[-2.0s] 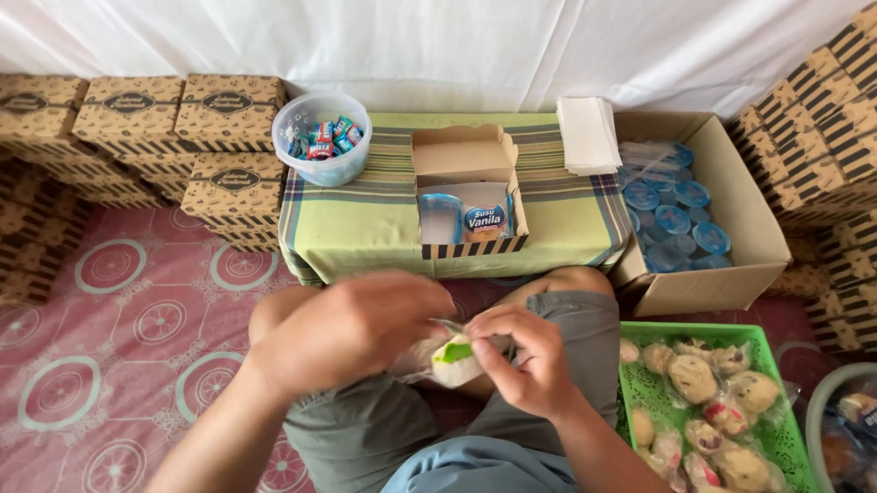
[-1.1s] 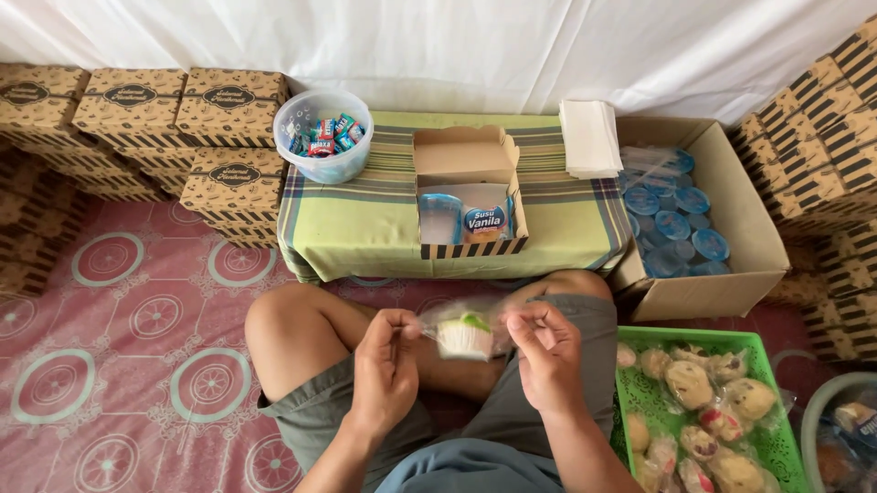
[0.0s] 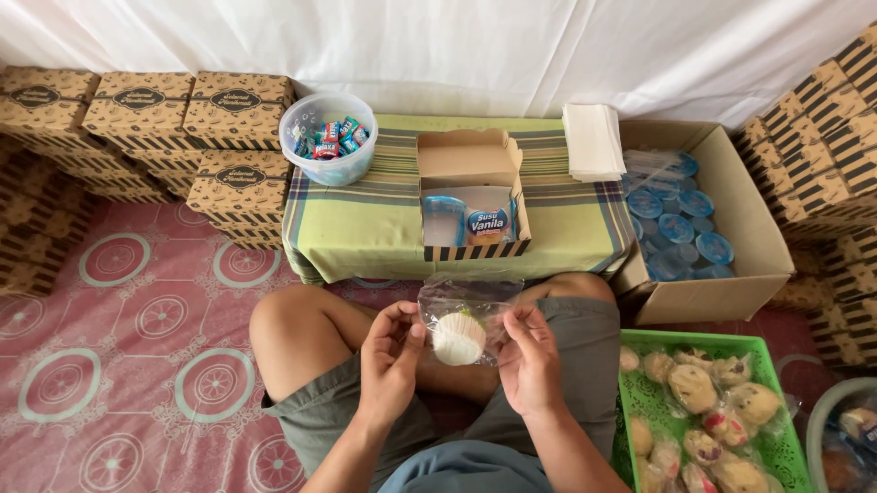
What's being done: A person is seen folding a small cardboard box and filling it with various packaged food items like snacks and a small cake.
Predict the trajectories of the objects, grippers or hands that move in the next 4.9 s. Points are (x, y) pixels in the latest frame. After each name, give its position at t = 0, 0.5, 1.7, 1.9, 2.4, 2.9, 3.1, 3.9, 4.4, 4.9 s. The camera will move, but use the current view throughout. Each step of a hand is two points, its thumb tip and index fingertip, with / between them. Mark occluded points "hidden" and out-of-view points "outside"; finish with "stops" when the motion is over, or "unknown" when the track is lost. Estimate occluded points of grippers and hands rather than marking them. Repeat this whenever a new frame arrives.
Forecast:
green-topped white cupcake in clear plastic bag: (459, 337) (458, 345) (453, 359) (454, 358) (452, 365) (460, 368) (460, 369) (468, 363) (487, 340) (477, 361)
left hand: (421, 329)/(419, 308) (424, 327)/(429, 324) (422, 332)/(432, 331) (425, 335)/(433, 336) (418, 336)/(427, 334) (411, 332)/(419, 324) (407, 329)/(414, 326) (412, 341)/(415, 334) (457, 365)/(466, 293) (478, 367)/(483, 330)
right hand: (512, 320)/(511, 319) (503, 321)/(504, 322) (491, 336)/(490, 330) (494, 334)/(494, 332) (496, 333)/(495, 326) (500, 336)/(496, 324) (499, 332)/(496, 325) (510, 338)/(512, 333) (513, 325)/(514, 319) (519, 330)/(511, 299)

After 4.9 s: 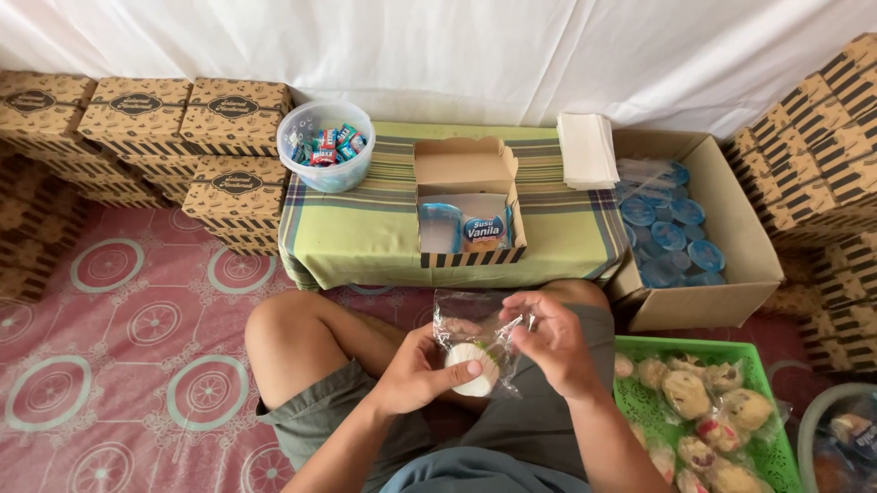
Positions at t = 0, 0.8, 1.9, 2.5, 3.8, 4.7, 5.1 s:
green-topped white cupcake in clear plastic bag: (473, 367) (457, 374) (446, 387) (478, 327) (467, 331) stops
left hand: (474, 373)/(479, 336) (444, 337)/(463, 361) (454, 334)/(495, 358) (439, 313)/(451, 303) (419, 313)/(426, 308) (412, 321)/(416, 315) (413, 322)/(412, 313)
right hand: (514, 336)/(506, 305) (503, 336)/(501, 324) (478, 358)/(475, 349) (520, 301)/(517, 263) (521, 302)/(507, 307) (524, 311)/(529, 300) (513, 323)/(523, 295)

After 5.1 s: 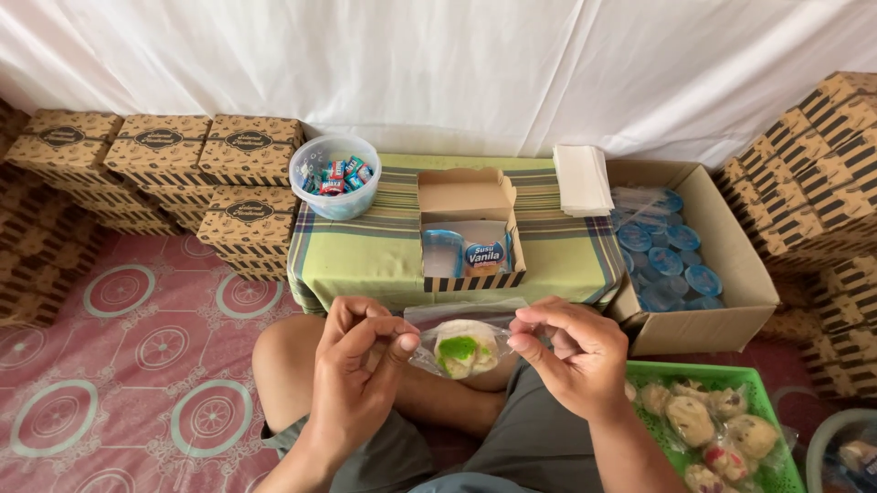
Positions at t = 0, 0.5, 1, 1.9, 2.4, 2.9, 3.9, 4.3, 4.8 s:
green-topped white cupcake in clear plastic bag: (466, 349) (465, 350) (466, 354) (465, 354) (480, 350) (485, 371) (507, 399) (513, 376) (498, 352)
left hand: (415, 341)/(414, 332) (423, 347)/(415, 340) (419, 343)/(413, 339) (418, 342)/(415, 336) (414, 348)/(426, 333) (401, 348)/(411, 342) (404, 393)/(401, 383) (388, 363)/(446, 329) (439, 340)/(442, 335)
right hand: (510, 341)/(519, 314) (512, 342)/(522, 324) (510, 344)/(523, 330) (518, 339)/(539, 316) (535, 337)/(555, 315) (542, 341)/(566, 319) (543, 353)/(576, 334) (548, 335)/(580, 323) (544, 323)/(578, 307)

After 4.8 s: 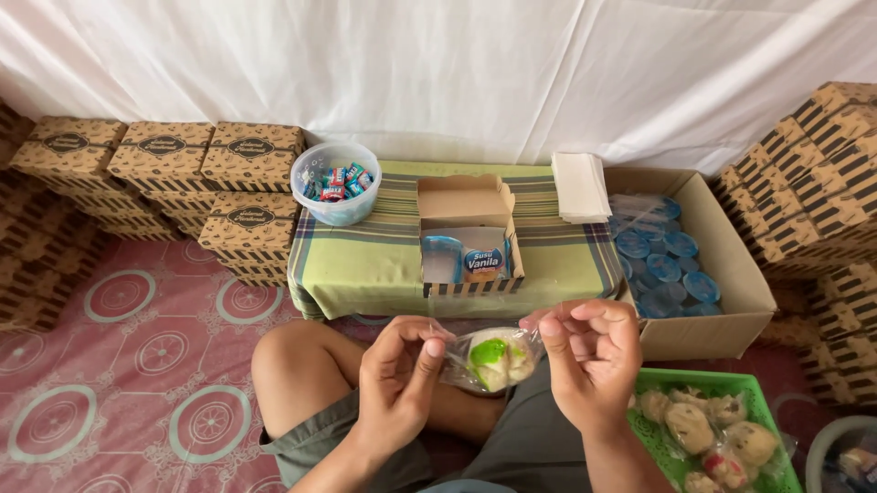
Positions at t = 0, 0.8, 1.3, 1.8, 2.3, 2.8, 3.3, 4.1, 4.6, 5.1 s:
green-topped white cupcake in clear plastic bag: (499, 357) (487, 356) (492, 355) (484, 357) (483, 358) (489, 354) (488, 353) (459, 343) (463, 337) (459, 389)
left hand: (440, 346)/(443, 341) (434, 344)/(436, 334) (438, 343)/(440, 336) (433, 351)/(432, 342) (437, 355)/(434, 349) (433, 352)/(385, 326) (424, 343)/(396, 318) (424, 322)/(411, 293) (404, 354)/(462, 322) (367, 329)/(489, 350)
right hand: (545, 328)/(578, 313) (543, 332)/(565, 315) (543, 330)/(552, 310) (539, 333)/(546, 318) (540, 332)/(544, 324) (540, 325)/(541, 324) (538, 327)/(566, 314) (493, 324)/(480, 320) (447, 363)/(450, 355) (486, 345)/(482, 345)

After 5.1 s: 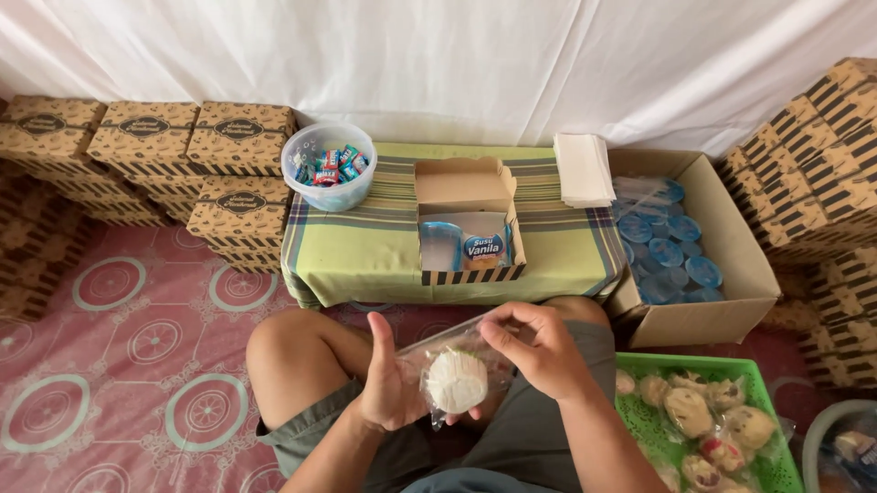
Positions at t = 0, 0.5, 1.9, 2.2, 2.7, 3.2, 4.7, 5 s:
green-topped white cupcake in clear plastic bag: (456, 378) (471, 348) (463, 369) (475, 361) (507, 341) (490, 345) (475, 347) (478, 347)
left hand: (363, 317)/(488, 339) (432, 337)/(436, 339) (451, 366)/(458, 350) (421, 368)/(441, 343) (458, 363)/(463, 304) (453, 331)/(455, 325) (462, 335)/(466, 320) (458, 329)/(463, 324)
right hand: (484, 334)/(480, 334) (499, 323)/(497, 323) (472, 355)/(472, 352) (491, 343)/(492, 341) (533, 316)/(529, 321) (533, 306)/(528, 309) (493, 324)/(492, 322) (497, 320)/(497, 321)

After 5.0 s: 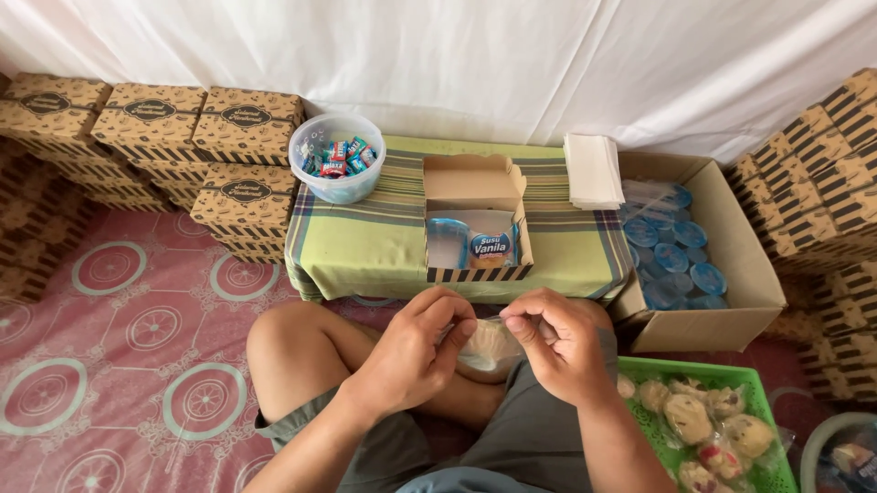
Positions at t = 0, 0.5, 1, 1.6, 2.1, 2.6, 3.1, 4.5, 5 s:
green-topped white cupcake in clear plastic bag: (486, 348) (485, 352) (486, 355) (487, 350) (485, 352) (479, 344) (458, 319) (460, 342) (471, 333)
left hand: (467, 328)/(473, 324) (472, 335)/(475, 329) (477, 337)/(479, 327) (474, 336)/(475, 331) (472, 338)/(475, 331) (453, 325)/(458, 322) (418, 306)/(425, 305) (447, 334)/(443, 302) (436, 322)/(422, 293)
right hand: (507, 321)/(506, 321) (495, 330)/(498, 326) (492, 334)/(495, 331) (514, 330)/(523, 318) (498, 347)/(507, 283) (498, 372)/(513, 263) (524, 336)/(545, 288) (493, 344)/(517, 307) (514, 330)/(547, 320)

